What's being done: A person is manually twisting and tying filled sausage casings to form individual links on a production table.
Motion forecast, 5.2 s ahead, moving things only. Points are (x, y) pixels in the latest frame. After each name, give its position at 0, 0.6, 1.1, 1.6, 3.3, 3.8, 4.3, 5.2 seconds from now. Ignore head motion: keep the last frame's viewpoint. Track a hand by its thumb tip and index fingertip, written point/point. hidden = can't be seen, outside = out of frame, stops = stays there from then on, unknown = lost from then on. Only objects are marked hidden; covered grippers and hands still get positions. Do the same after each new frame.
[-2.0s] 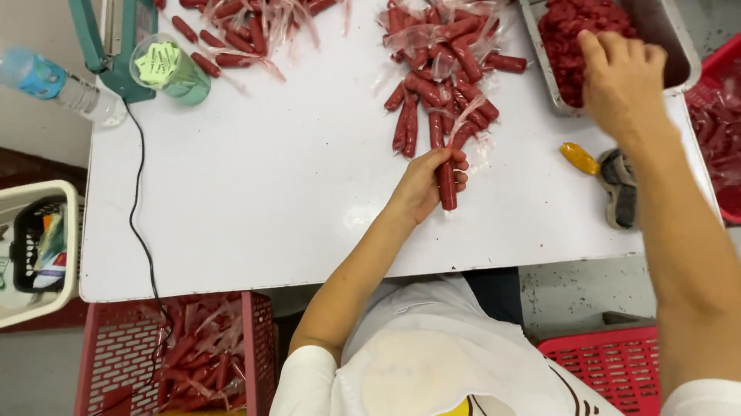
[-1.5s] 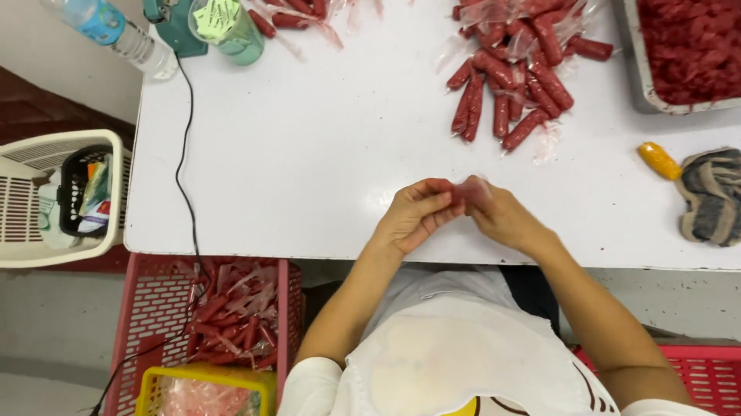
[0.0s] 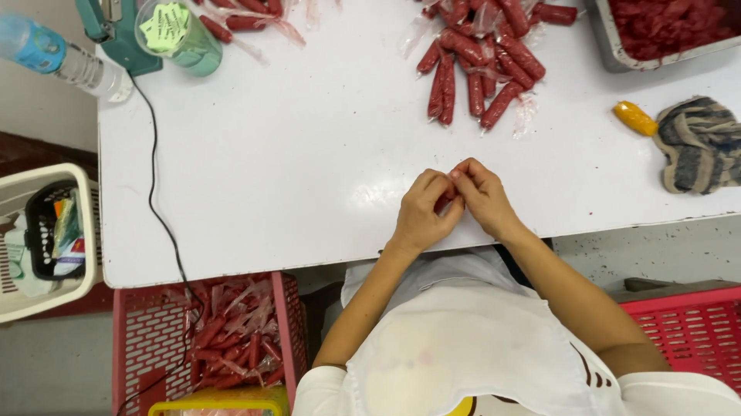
red sausage in plastic casing: (446, 199) (314, 235) hidden hidden hidden hidden hidden hidden
red sausage in plastic casing: (500, 105) (500, 105) (459, 155) (496, 219) (440, 173) (420, 161) (455, 189) (444, 197)
left hand: (461, 195)/(452, 197) (320, 240)/(320, 239) (464, 171)/(453, 131) (496, 175)/(510, 194) (438, 169)/(446, 173) (418, 201)/(412, 191) (458, 190)/(453, 187) (442, 194)/(445, 195)
right hand: (454, 172)/(450, 179) (518, 102)/(532, 105) (492, 159)/(486, 152) (459, 144)/(475, 148) unknown

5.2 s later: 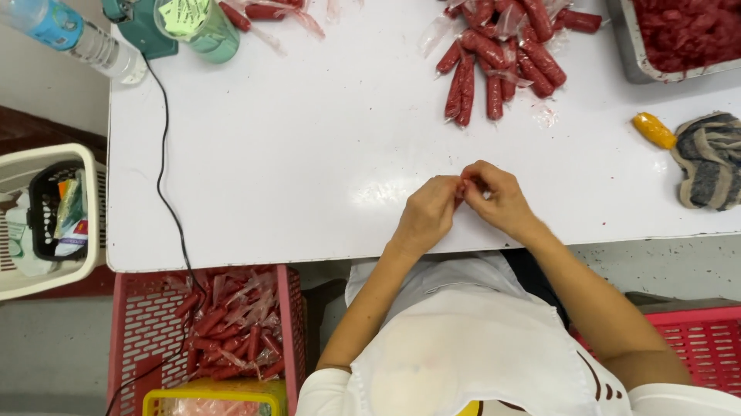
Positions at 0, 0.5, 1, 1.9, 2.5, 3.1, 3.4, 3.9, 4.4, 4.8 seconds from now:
red sausage in plastic casing: (460, 192) (496, 191) hidden hidden hidden hidden hidden hidden hidden hidden
red sausage in plastic casing: hidden hidden hidden (435, 203) (510, 190) (493, 164) (480, 154) (498, 157) (477, 196) (488, 191)
left hand: (457, 188)/(460, 189) (496, 189)/(495, 189) (305, 236)/(292, 230) (440, 175)/(453, 189) (530, 164)/(526, 177) (497, 128)/(494, 137) (486, 129)/(491, 129) (492, 170)/(488, 160) (478, 187)/(474, 186) (483, 180)/(480, 183)
right hand: (464, 183)/(458, 179) (525, 141)/(522, 146) (492, 101)/(494, 101) (500, 143)/(480, 125) (526, 170)/(546, 166) (676, 34)/(680, 17) (540, 117)/(506, 98) (499, 181)/(502, 181) (487, 188)/(482, 180) (493, 185)/(488, 177)

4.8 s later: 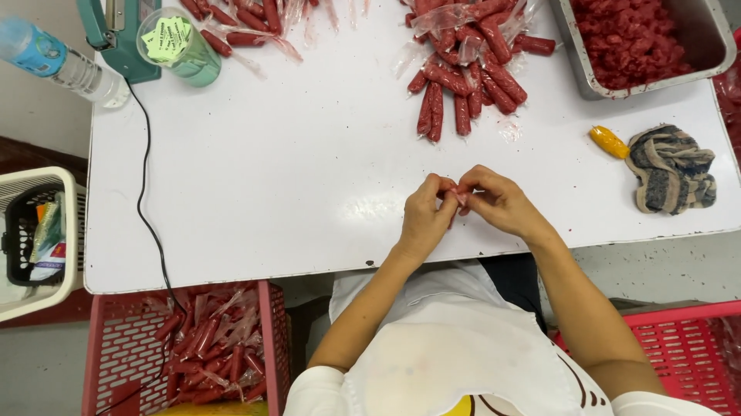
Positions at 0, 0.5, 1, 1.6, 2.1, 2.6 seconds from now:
red sausage in plastic casing: (459, 202) (477, 205) (418, 218) hidden hidden hidden
red sausage in plastic casing: (437, 113) (437, 113) (437, 113) (435, 97) (417, 176) (422, 216)
left hand: (453, 193)/(450, 195) (477, 203)/(475, 205) (422, 215)/(423, 213) (448, 109)/(432, 100) (429, 181)/(428, 156) (438, 193)/(447, 205)
right hand: (463, 196)/(457, 189) (477, 185)/(474, 187) (460, 169)/(459, 174) (467, 180)/(462, 187) (442, 164)/(421, 155) (459, 179)/(440, 172)

